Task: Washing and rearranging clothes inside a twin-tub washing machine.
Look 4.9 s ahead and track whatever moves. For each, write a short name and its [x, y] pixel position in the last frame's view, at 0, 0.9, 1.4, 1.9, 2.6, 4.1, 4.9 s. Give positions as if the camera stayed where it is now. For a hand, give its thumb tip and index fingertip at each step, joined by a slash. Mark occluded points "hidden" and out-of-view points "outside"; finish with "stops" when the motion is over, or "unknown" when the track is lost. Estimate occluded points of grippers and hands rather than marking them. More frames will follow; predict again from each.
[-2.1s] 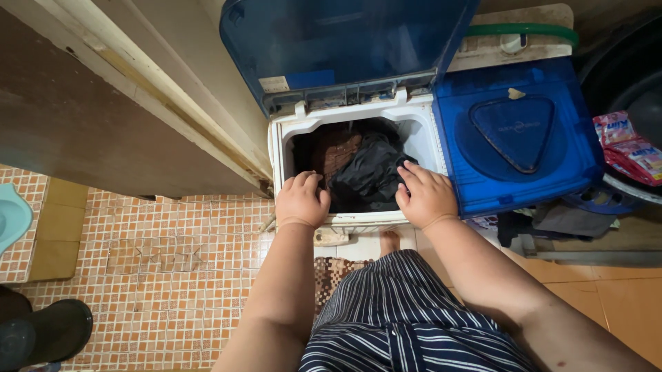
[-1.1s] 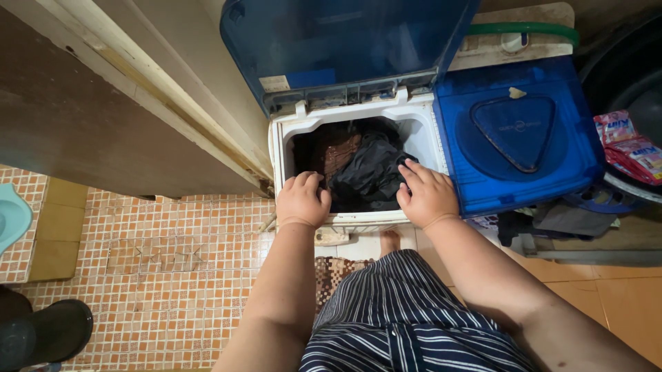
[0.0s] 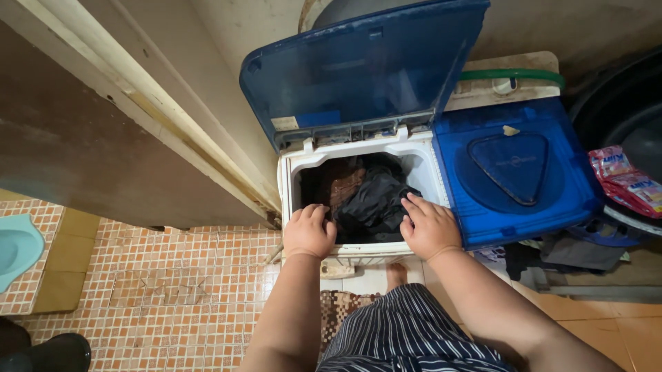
brown garment: [344, 184] [344, 184] [344, 184] [344, 184] [344, 184] [351, 193] [382, 203]
right hand: [407, 218]/[404, 202] [406, 219]/[403, 202] [406, 219]/[404, 202] [406, 219]/[403, 203] [406, 220]/[403, 204] [358, 209]/[359, 180] [397, 178]/[397, 168]

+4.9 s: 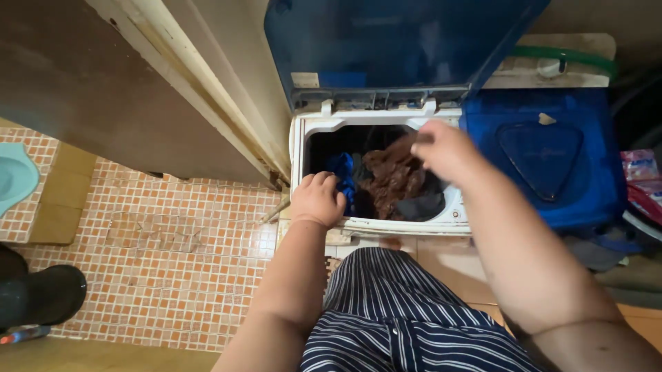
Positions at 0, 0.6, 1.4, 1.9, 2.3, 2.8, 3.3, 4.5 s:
brown garment: [393, 176] [405, 111] [361, 184] stops
dark grey garment: [419, 207] [419, 207] [419, 207] [419, 207] [361, 175] [387, 177] [377, 197] [377, 197]
right hand: [413, 151]/[415, 140] [543, 23]/[532, 40] [359, 169]/[360, 150] [326, 156]/[331, 139] [352, 169]/[357, 163] [396, 186]/[399, 172] [360, 128]/[366, 120] [405, 192]/[410, 189]

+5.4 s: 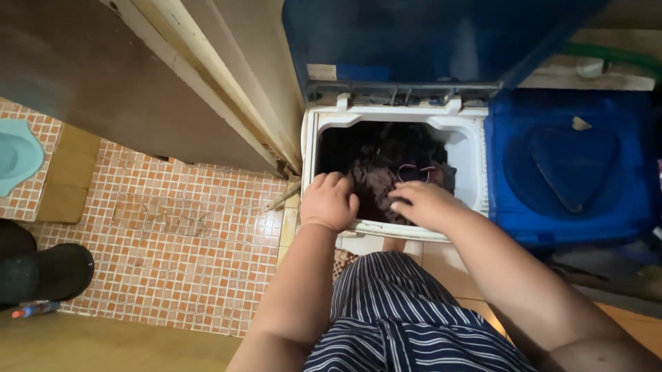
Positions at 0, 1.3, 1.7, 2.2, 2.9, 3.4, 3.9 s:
taupe garment: [374, 184] [382, 197] stops
dark garment with pink trim: [414, 172] [414, 172] [414, 172] [414, 172] [414, 172] [399, 163] [390, 156]
right hand: [395, 211]/[391, 194] [432, 198]/[434, 183] [433, 200]/[433, 189] [435, 201]/[436, 185] [425, 200]/[435, 174] [388, 195]/[424, 159] [397, 174]/[400, 155]

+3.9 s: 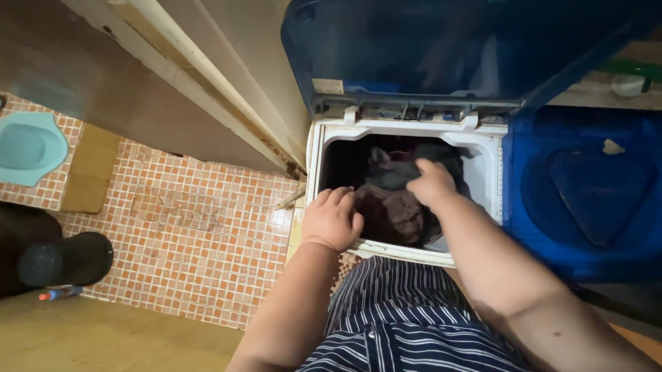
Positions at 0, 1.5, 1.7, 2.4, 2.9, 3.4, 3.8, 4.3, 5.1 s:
brown garment: hidden [381, 197] [383, 168] [386, 161] [386, 161] [386, 161] [386, 161] hidden hidden
grey-beige garment: hidden hidden hidden [415, 196] [427, 175] [425, 172] [387, 153] [369, 156] [385, 179]
shiny black garment: hidden hidden hidden hidden hidden [392, 213] [392, 213] [403, 184] [418, 186]
right hand: [410, 184]/[415, 164] [388, 176]/[393, 175] [416, 142]/[413, 143] [443, 148]/[447, 153] [424, 145]/[425, 156] [446, 173]/[451, 181] [403, 158]/[407, 162] [374, 183]/[364, 151] [412, 184]/[413, 153]

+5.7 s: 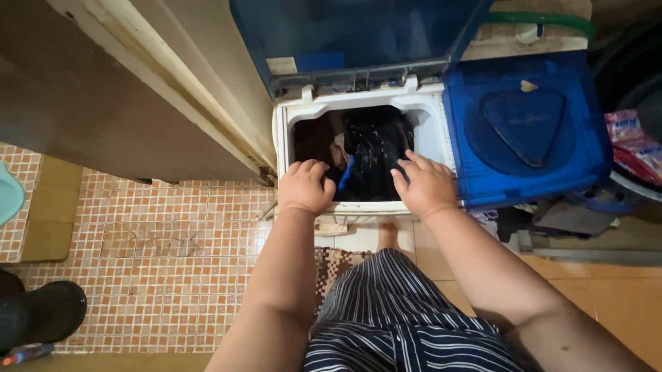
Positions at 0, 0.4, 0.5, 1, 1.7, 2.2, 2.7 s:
left hand: [328, 178]/[326, 168] [328, 179]/[325, 168] [328, 179]/[325, 168] [327, 180]/[325, 164] [326, 179]/[325, 161] [326, 179]/[325, 159] [326, 179]/[324, 152]

